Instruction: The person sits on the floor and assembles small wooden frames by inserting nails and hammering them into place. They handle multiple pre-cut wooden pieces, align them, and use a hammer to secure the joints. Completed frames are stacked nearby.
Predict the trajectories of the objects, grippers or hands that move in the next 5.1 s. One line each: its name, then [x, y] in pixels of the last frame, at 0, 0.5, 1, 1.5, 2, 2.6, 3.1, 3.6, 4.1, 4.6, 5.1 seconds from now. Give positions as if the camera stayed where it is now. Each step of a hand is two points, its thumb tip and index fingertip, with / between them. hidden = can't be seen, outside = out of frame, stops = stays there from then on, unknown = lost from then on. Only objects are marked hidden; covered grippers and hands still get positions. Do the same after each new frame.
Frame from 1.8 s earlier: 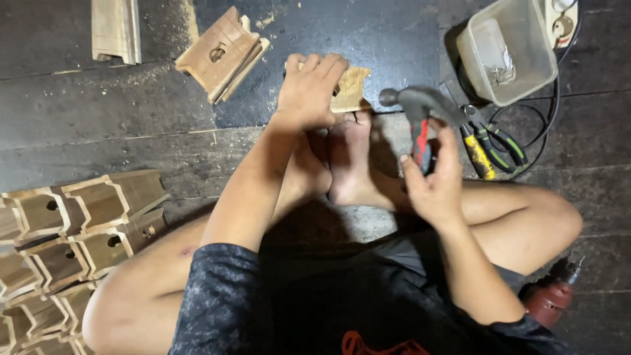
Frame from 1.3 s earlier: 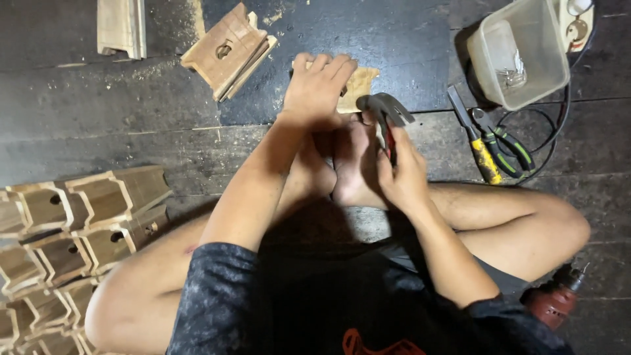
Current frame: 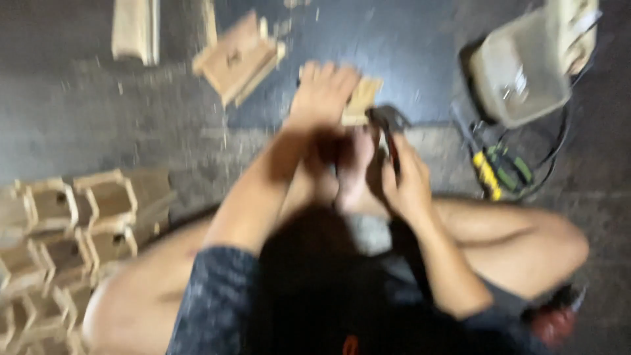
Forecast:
claw hammer with red and black handle: [388, 136] [398, 138] [432, 142] [417, 159] stops
wooden frame with keyhole cutout: [353, 99] [355, 91] [350, 94] [350, 58] [351, 94] [353, 102] [350, 105] [358, 101] [357, 101] [355, 99] [352, 99]
left hand: [360, 107]/[355, 80] [355, 125]/[359, 74] [345, 116]/[368, 79] [343, 109]/[343, 67] [317, 131]/[340, 89] [311, 128]/[330, 77] [316, 137]/[324, 83] [321, 131]/[331, 80] [324, 129]/[331, 81] [333, 127]/[330, 82] [329, 130]/[326, 95]
right hand: [385, 159]/[392, 135] [393, 163]/[401, 144] [426, 159]/[445, 130] [492, 89]/[493, 82] [503, 105]/[499, 97] [511, 90]/[506, 85] [411, 137]/[406, 106] [389, 156]/[402, 111] [393, 140]/[397, 113] [344, 116]/[342, 104] [343, 115]/[343, 107]

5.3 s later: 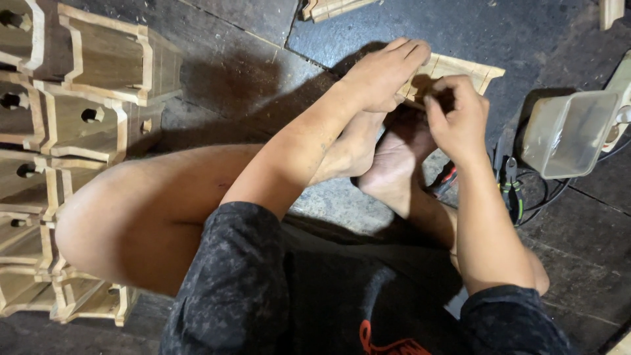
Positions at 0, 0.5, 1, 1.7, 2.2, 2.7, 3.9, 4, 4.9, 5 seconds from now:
claw hammer with red and black handle: [449, 174] [449, 174] [449, 174] [451, 134] [453, 122] [447, 122] [440, 121] [468, 135] [442, 117] [466, 136]
wooden frame with keyhole cutout: [444, 81] [444, 80] [447, 86] [448, 83] [446, 81] [451, 81] [448, 77] [443, 87] [449, 72] [456, 71]
left hand: [393, 98]/[421, 63] [397, 103]/[418, 66] [398, 99]/[429, 56] [391, 80]/[436, 46] [393, 89]/[432, 47] [389, 86]/[432, 47] [392, 86]/[432, 47] [394, 95]/[428, 59] [422, 69]/[429, 38] [417, 64]/[432, 43]
right hand: [431, 98]/[438, 87] [430, 99]/[438, 87] [454, 149]/[478, 154] [442, 152]/[453, 156] [450, 149]/[456, 116] [443, 147]/[444, 123] [437, 148]/[442, 109] [454, 160]/[472, 128] [424, 134]/[436, 109] [444, 148]/[464, 133]

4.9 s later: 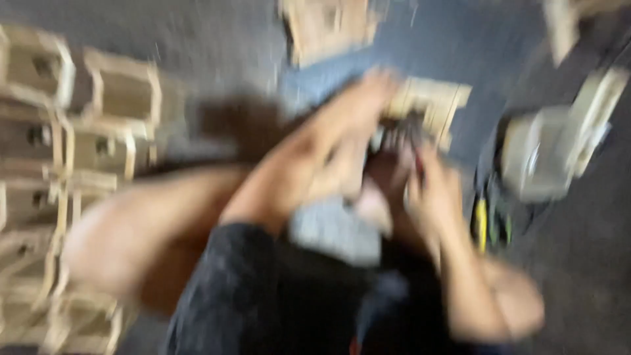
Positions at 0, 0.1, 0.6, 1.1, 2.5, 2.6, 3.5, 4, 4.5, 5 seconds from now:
claw hammer with red and black handle: [416, 148] [440, 164] [431, 159] [446, 180] [449, 202] [449, 202] [449, 202] [449, 202] [449, 202] [455, 150]
left hand: [400, 106]/[404, 80] [395, 103]/[407, 85] [396, 111]/[403, 94] [381, 113]/[410, 71] [426, 84]/[429, 70] [421, 78]/[426, 68] [424, 76]/[426, 67] [422, 77]/[427, 68] stops
right hand: [403, 162]/[411, 140] [422, 175]/[439, 162] [410, 167]/[418, 139] [434, 197]/[459, 163] [521, 161]/[528, 174] [525, 169]/[530, 175] [412, 120]/[420, 108] [399, 112]/[402, 102] [423, 194]/[460, 185] [434, 174]/[464, 143]

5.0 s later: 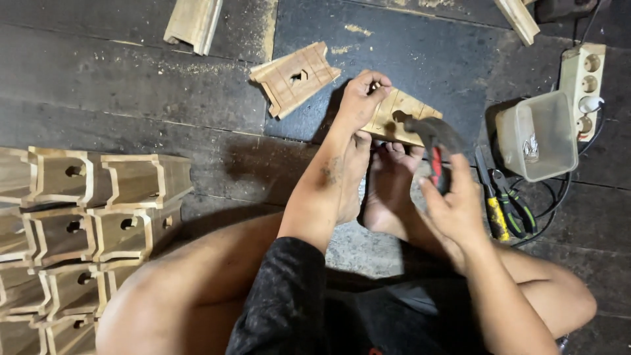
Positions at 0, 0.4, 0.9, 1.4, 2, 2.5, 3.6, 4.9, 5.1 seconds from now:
claw hammer with red and black handle: [437, 153] [418, 152] [414, 163] [406, 152] [394, 156] [410, 150] [455, 202] stops
wooden frame with keyhole cutout: [400, 116] [400, 115] [399, 117] [399, 113] [399, 118] [394, 114] [380, 119] [364, 126] [367, 128]
left hand: [388, 91]/[390, 85] [388, 88]/[390, 88] [385, 90]/[387, 88] [383, 89]/[385, 84] [384, 91]/[385, 84] [383, 89]/[385, 81] [394, 105]/[429, 90] [370, 153]/[373, 125] [368, 155]/[378, 128]
right hand: [424, 180]/[444, 144] [405, 178]/[414, 174] [397, 180]/[407, 170] [393, 171]/[409, 157] [383, 176]/[399, 148] [397, 174]/[414, 155] [519, 156]/[525, 139] [537, 146]/[535, 142] [537, 146]/[537, 137]

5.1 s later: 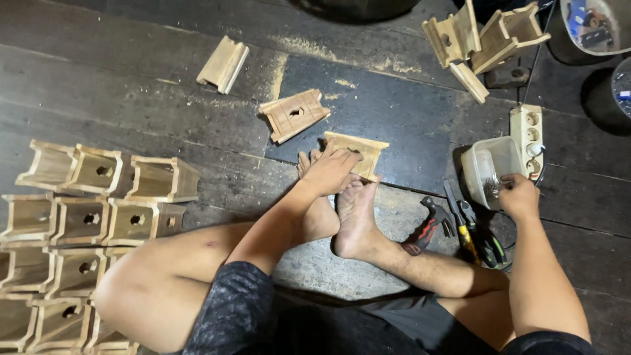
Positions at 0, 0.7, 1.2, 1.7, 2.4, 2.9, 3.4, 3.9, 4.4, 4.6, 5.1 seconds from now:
claw hammer with red and black handle: [427, 225] [427, 225] [427, 225] [427, 225] [427, 225] [458, 250] [410, 169] [396, 164] [397, 164] [405, 167] [411, 180]
wooden frame with keyhole cutout: [353, 157] [358, 154] [361, 148] [358, 144] [361, 145] [362, 146] [366, 154] stops
left hand: [353, 179]/[362, 157] [368, 175]/[365, 158] [362, 176]/[364, 151] [353, 168]/[361, 150] [364, 173]/[361, 155] [360, 167]/[364, 153] [361, 168]/[357, 152] [346, 164]/[357, 146] [348, 161]/[361, 141] [353, 165]/[359, 139] [350, 169]/[355, 145]
right hand: [503, 187]/[502, 180] [430, 176]/[426, 171] [377, 172]/[380, 157] [374, 169]/[377, 154] [417, 180]/[441, 175] [442, 236]/[453, 249] [401, 187]/[420, 153] [398, 180]/[395, 153] [397, 180]/[396, 153] [404, 176]/[407, 155] [403, 188]/[416, 167]

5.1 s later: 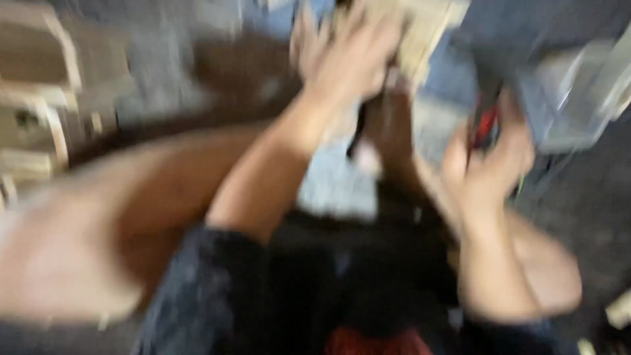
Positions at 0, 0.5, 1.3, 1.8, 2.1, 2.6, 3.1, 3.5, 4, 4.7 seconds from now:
claw hammer with red and black handle: [490, 116] [465, 103] [481, 157] [471, 109] [483, 96] [469, 105] [451, 66] [449, 121] [468, 146] [468, 146]
wooden frame with keyhole cutout: [414, 32] [414, 30] [415, 15] [419, 17] [417, 12] [419, 20] outside [411, 26] [413, 22] [411, 31]
left hand: [379, 63]/[399, 19] [370, 54]/[396, 17] [389, 60]/outside [379, 47]/outside [412, 56]/outside [393, 32]/outside [422, 2]/outside [394, 75]/outside [382, 60]/outside [375, 71]/outside
right hand: [468, 125]/[510, 97] [451, 125]/[457, 84] [459, 178]/[478, 151] [446, 133]/[476, 103] [453, 122]/[489, 94] [446, 130]/[476, 97] [433, 118]/[448, 78] [435, 151]/[454, 109] [562, 114]/[562, 121] [571, 104]/[574, 89]

